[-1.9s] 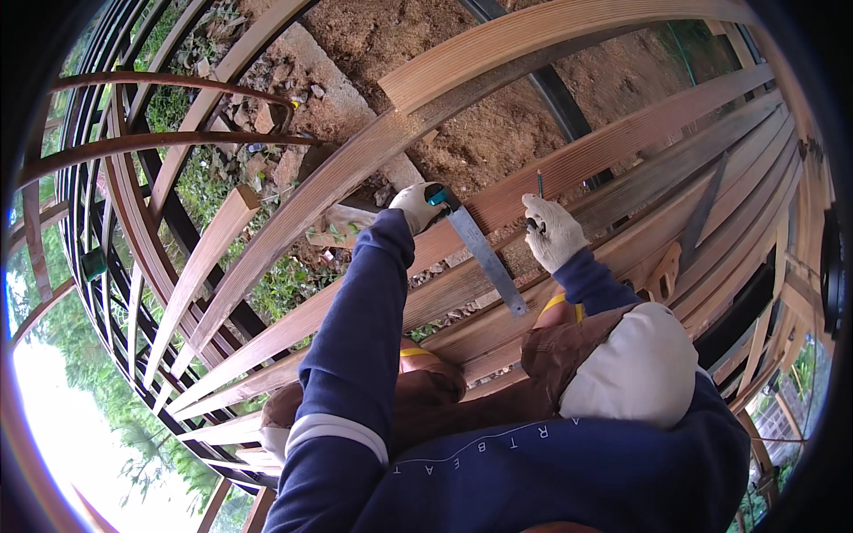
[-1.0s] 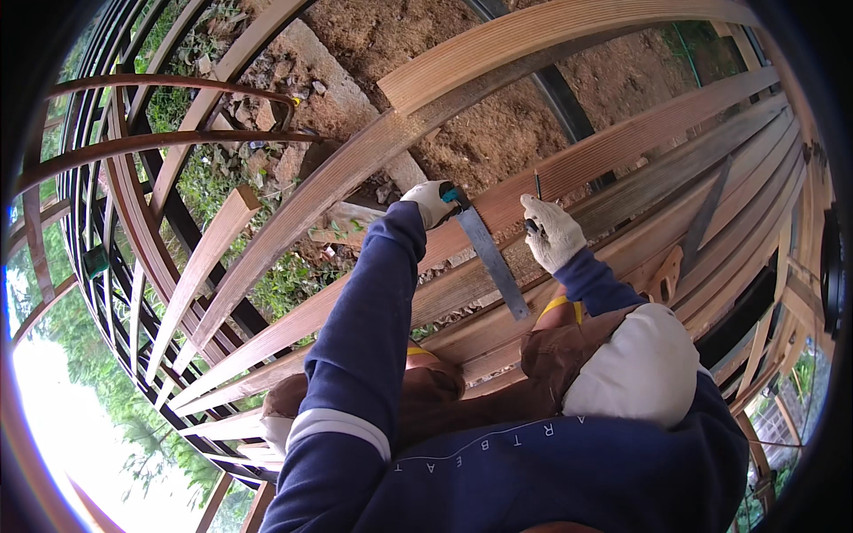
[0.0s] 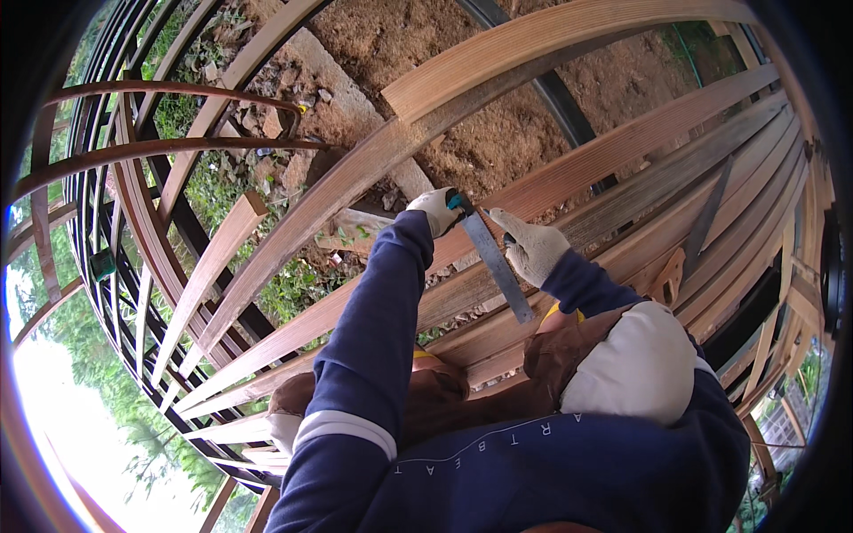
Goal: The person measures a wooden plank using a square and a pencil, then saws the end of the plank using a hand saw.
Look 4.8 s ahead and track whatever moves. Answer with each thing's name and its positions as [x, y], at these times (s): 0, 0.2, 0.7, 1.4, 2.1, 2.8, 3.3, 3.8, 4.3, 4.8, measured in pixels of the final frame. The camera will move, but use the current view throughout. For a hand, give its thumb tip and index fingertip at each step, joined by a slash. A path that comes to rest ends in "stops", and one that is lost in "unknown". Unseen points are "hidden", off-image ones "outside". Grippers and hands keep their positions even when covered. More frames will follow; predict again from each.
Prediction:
dark pencil: [485, 213] [481, 214] [481, 212] [485, 214] [498, 223] [522, 200] [490, 221] [484, 215] [494, 235] [481, 213]
right hand: [512, 243]/[499, 211] [504, 246]/[490, 214] [502, 243]/[491, 215] [509, 241]/[497, 216] [518, 229]/[518, 225] [525, 219]/[523, 214] [518, 252]/[501, 217] [506, 244]/[491, 216] [520, 267]/[505, 241] [507, 242]/[493, 214]

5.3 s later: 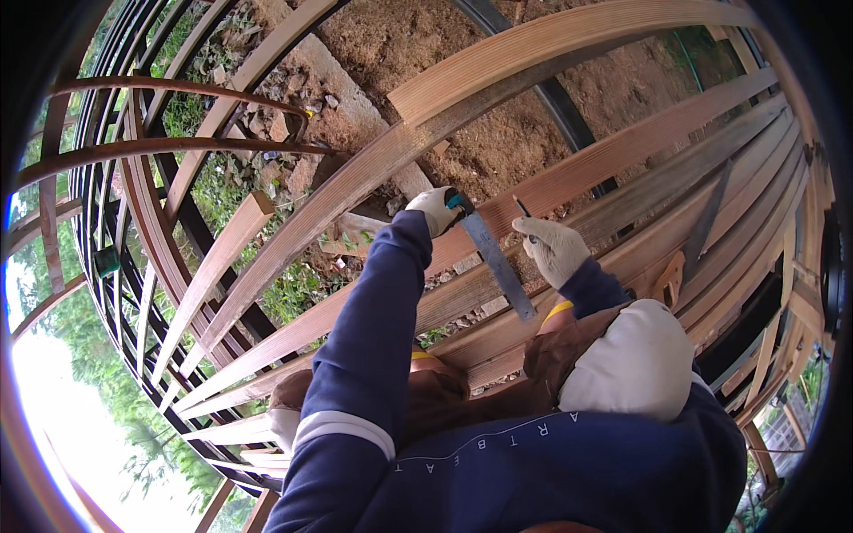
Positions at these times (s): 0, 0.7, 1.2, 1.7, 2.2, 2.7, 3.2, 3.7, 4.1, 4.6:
try square with teal handle: [486, 248] [585, 146] [592, 155] [592, 143] [586, 131] [636, 198] [630, 226] [644, 246] [617, 245] [543, 276]
dark pencil: [521, 208] [590, 202] [600, 218] [594, 202] [592, 189] [633, 259] [625, 288] [632, 304] [619, 305] [583, 302]
long reddish wooden plank: [504, 211] [488, 220] [481, 203] [478, 194] stops
left hand: [460, 206]/[455, 195] [460, 266]/[434, 216] [435, 239]/[436, 211] [491, 276]/[472, 241] [489, 305]/[469, 254] [481, 312]/[460, 260] [480, 286]/[471, 260] [466, 259]/[449, 254] [471, 264]/[450, 246] [501, 275]/[510, 234]
right hand: [530, 245]/[516, 221] [578, 202]/[570, 186] [590, 217]/[584, 195] [580, 201]/[575, 182] [576, 184]/[568, 165] [619, 250]/[615, 234] [614, 285]/[613, 268] [622, 299]/[621, 291] [610, 302]/[608, 290] [582, 311]/[579, 300]

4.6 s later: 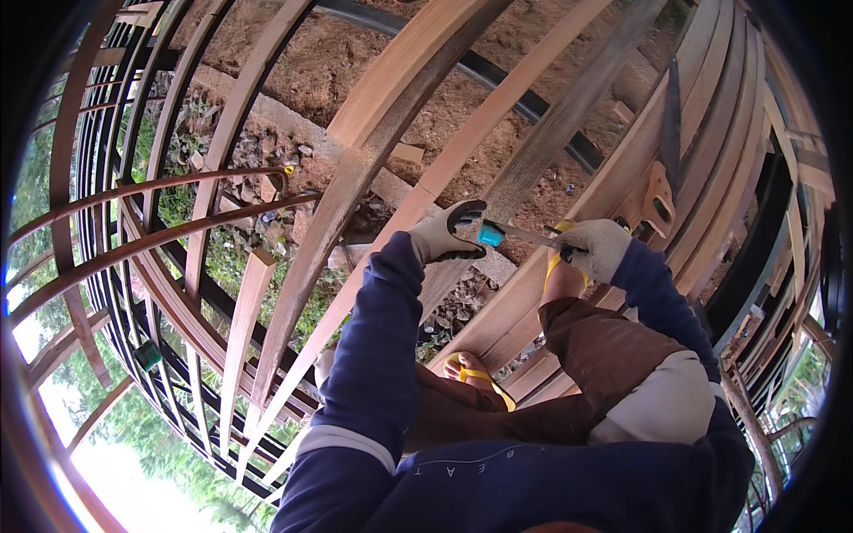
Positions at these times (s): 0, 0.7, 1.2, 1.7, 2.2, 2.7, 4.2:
try square with teal handle: [518, 235] [409, 230] [454, 228] [467, 224] [446, 231] [468, 226] [468, 224]
dark pencil: [568, 245] [524, 171] [490, 171] [491, 181] [480, 183] [481, 188] [472, 187]
left hand: [481, 248]/[479, 208] [401, 253]/[392, 229] [456, 253]/[449, 233] [468, 244]/[462, 227] [448, 247]/[442, 229] [467, 244]/[461, 227] [461, 249]/[462, 226]
right hand: [569, 254]/[563, 245] [518, 177]/[498, 162] [486, 174]/[473, 165] [495, 187]/[472, 178] [499, 194]/[470, 183] [492, 191]/[473, 181] [478, 193]/[464, 186]

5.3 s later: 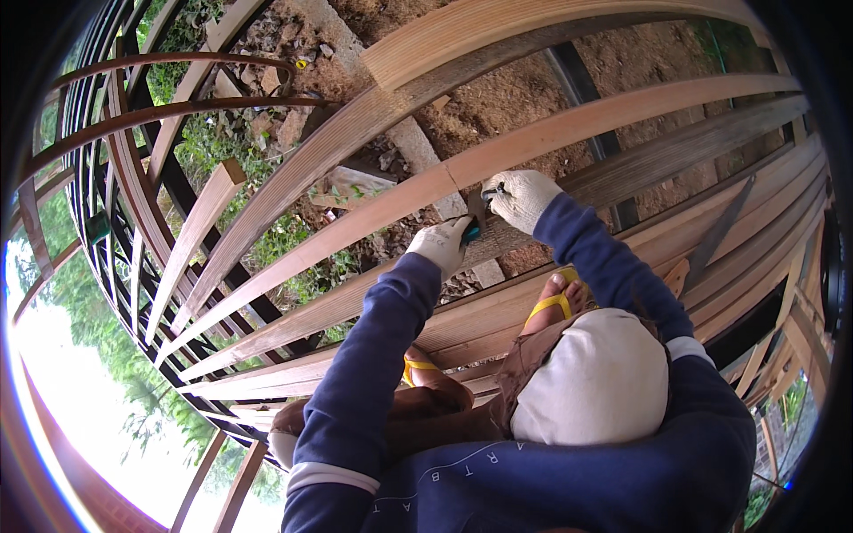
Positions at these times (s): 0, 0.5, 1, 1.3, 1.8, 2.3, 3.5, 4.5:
dark pencil: [492, 195] [514, 197] [514, 185] [505, 184] [495, 190] [496, 188] [561, 182] [600, 297]
left hand: [456, 245]/[466, 218] [457, 245]/[468, 216] [457, 244]/[468, 215] [456, 244]/[469, 215] [457, 244]/[468, 214] [457, 245]/[467, 215] [433, 248]/[446, 220] [462, 271]/[457, 246]
right hand: [491, 197]/[491, 191] [512, 200]/[511, 212] [512, 189]/[514, 192] [510, 183]/[499, 178] [496, 190]/[495, 188] [497, 188]/[494, 188] [561, 179]/[546, 169] [588, 306]/[590, 296]

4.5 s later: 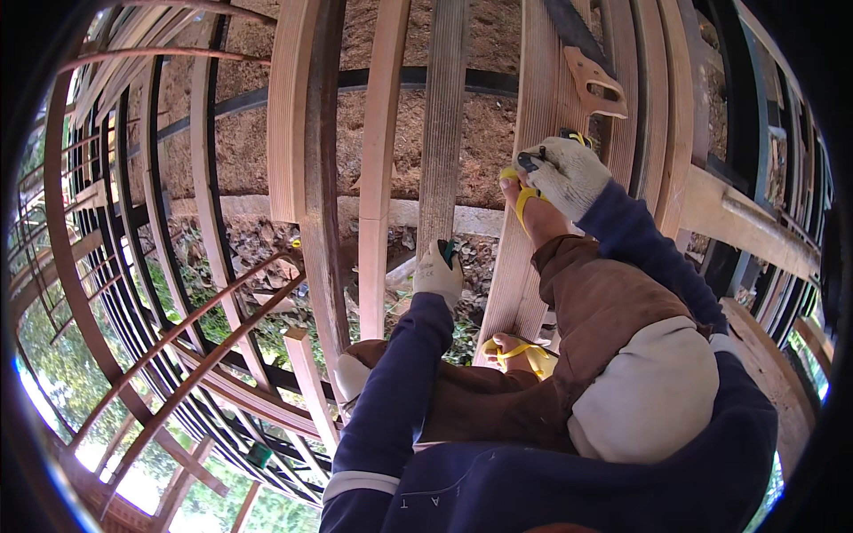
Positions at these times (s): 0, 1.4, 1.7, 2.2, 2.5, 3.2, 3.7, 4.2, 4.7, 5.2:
try square with teal handle: hidden [460, 206] [498, 176] [629, 127] [673, 159] [668, 174] [666, 160] stops
dark pencil: [530, 159] [537, 102] [518, 134] hidden hidden hidden hidden hidden hidden hidden
left hand: [456, 256]/[439, 245] [448, 251]/[446, 236] [455, 259]/[399, 246] [450, 257]/[401, 241] [444, 254]/[392, 236] [441, 256]/[386, 234] [455, 253]/[404, 238] [463, 243]/[422, 226] [460, 244]/[418, 225] [464, 251]/[413, 231]
right hand: [530, 175]/[526, 168] [513, 183]/[514, 130] [524, 177]/[521, 158] [631, 170]/[638, 163] [661, 190]/[665, 194] [655, 208]/[668, 207] [737, 192]/[770, 126] [783, 280]/[813, 197] unknown

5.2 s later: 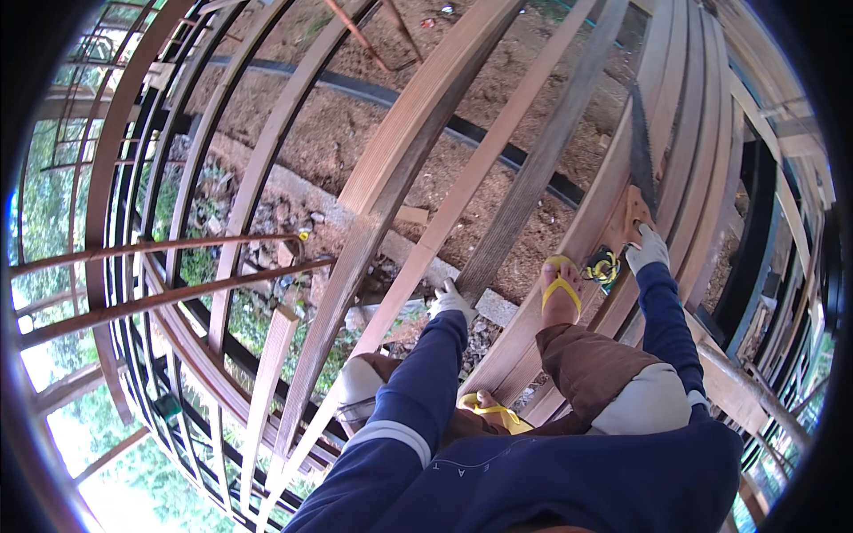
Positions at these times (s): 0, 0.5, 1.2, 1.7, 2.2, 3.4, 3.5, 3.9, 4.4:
long reddish wooden plank: [435, 236] [426, 249] [430, 265] [431, 269] [430, 264] [462, 282] stops
hand saw with wooden handle: [641, 184] [649, 173] [568, 247] [464, 281] [458, 284] [503, 310] [503, 311] [510, 317] [501, 315]
left hand: [477, 312]/[440, 276] [448, 286]/[430, 277] [422, 307]/[403, 283] [425, 310]/[402, 284] [421, 303]/[405, 284] [450, 308]/[433, 317] stops
right hand: [633, 240]/[641, 215] [644, 224]/[652, 215] [646, 318]/[657, 276] [517, 325]/[522, 313] [507, 325]/[513, 312] [563, 365]/[568, 348] [566, 370]/[571, 352] [572, 384]/[580, 360] [563, 387]/[566, 364]

